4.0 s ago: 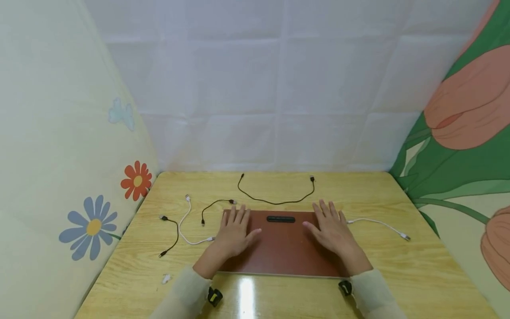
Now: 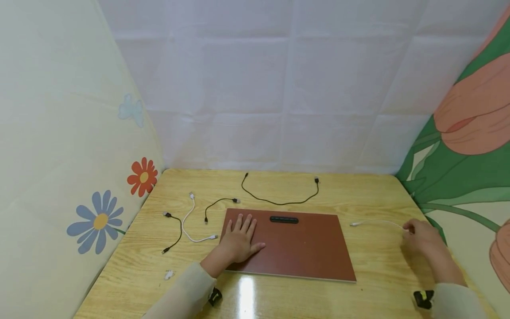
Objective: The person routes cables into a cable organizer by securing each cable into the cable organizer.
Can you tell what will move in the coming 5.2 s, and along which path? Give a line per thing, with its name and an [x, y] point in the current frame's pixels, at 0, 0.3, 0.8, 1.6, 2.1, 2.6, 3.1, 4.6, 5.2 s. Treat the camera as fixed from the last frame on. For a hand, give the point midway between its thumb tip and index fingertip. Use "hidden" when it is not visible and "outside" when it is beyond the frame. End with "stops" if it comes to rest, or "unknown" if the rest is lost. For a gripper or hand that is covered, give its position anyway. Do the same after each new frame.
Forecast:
white USB cable: [384, 222] [384, 210] [383, 197] [340, 205] [318, 206] [306, 211] [300, 214] [296, 234] [296, 237]
right hand: [413, 232] [412, 213] [401, 195] [353, 192] [330, 190] [317, 195] [310, 194] [300, 205] [298, 211]

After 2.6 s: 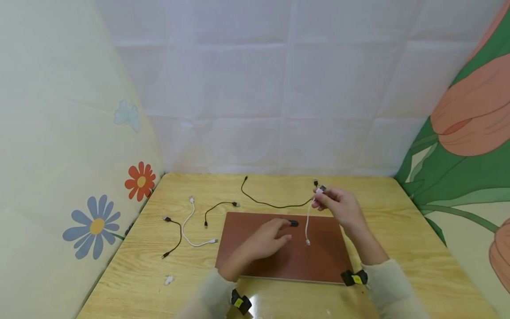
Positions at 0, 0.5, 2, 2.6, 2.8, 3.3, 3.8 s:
white USB cable: [308, 213] [302, 216] [298, 236] [298, 240] [298, 240] [297, 244] [297, 245]
left hand: [293, 232] [305, 232] [302, 257] [301, 261] stops
right hand: [318, 196] [311, 196] [300, 207] [299, 213] [299, 215] [299, 219] [297, 220]

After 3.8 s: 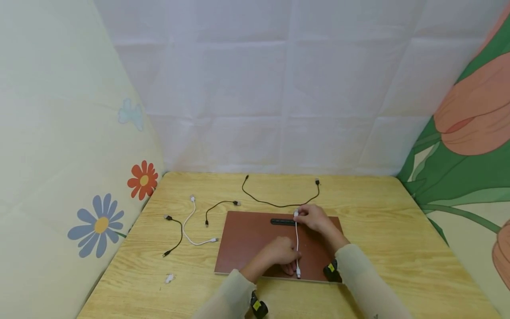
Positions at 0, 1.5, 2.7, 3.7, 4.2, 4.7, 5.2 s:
left hand: [303, 264] [299, 259] [302, 266] [262, 228] [234, 206] [221, 205] [217, 208]
right hand: [298, 219] [297, 219] [296, 215] [309, 228] [314, 237] stops

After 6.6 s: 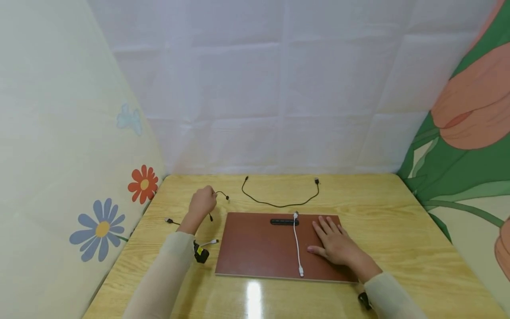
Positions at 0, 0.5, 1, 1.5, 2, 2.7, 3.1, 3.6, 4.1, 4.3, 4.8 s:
short black USB cable: [215, 193] [220, 189] [227, 190] [239, 191] [257, 196] [264, 200] [268, 209] [277, 220] [280, 226] [282, 229] [284, 236]
left hand: [216, 197] [221, 195] [230, 195] [244, 197] [259, 199] [268, 205] [274, 214] [281, 226] [284, 235] [285, 239] [285, 247]
right hand: [314, 237] [314, 237] [313, 237] [309, 229] [286, 213] [284, 205] [288, 198] [289, 201] [292, 206] [293, 207] [291, 212]

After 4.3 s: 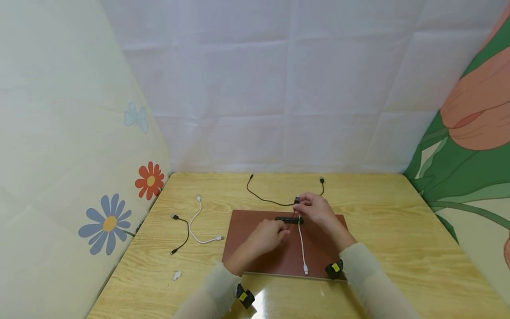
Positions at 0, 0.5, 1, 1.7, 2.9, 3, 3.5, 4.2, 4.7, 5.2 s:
short black USB cable: [290, 226] [291, 233] [294, 235] [294, 235] [294, 236] [294, 235] [294, 237] [295, 237] stops
left hand: [290, 237] [290, 246] [294, 252] [297, 256] [295, 261] [295, 262] [294, 268] [296, 270] [297, 268] [279, 244]
right hand: [298, 206] [296, 211] [296, 215] [296, 216] [295, 213] [295, 213] [293, 214] [294, 216] [301, 216] [315, 218]

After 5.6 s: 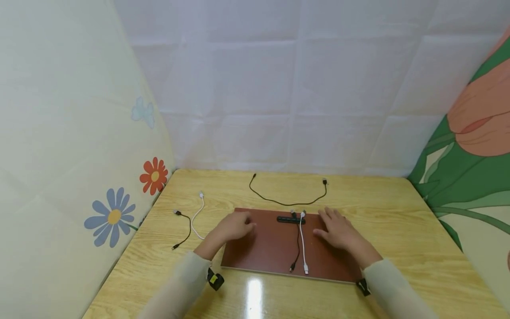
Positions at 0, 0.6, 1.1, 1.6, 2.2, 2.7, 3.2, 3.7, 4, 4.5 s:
white USB cable: [192, 222] [192, 222] [192, 222] [192, 222] [196, 226] [198, 222] [201, 221] [203, 215] [210, 213] [223, 216]
left hand: [256, 227] [228, 215] [207, 213] [199, 218] [196, 217] [196, 212] [202, 202] [210, 191] [218, 185] [234, 187]

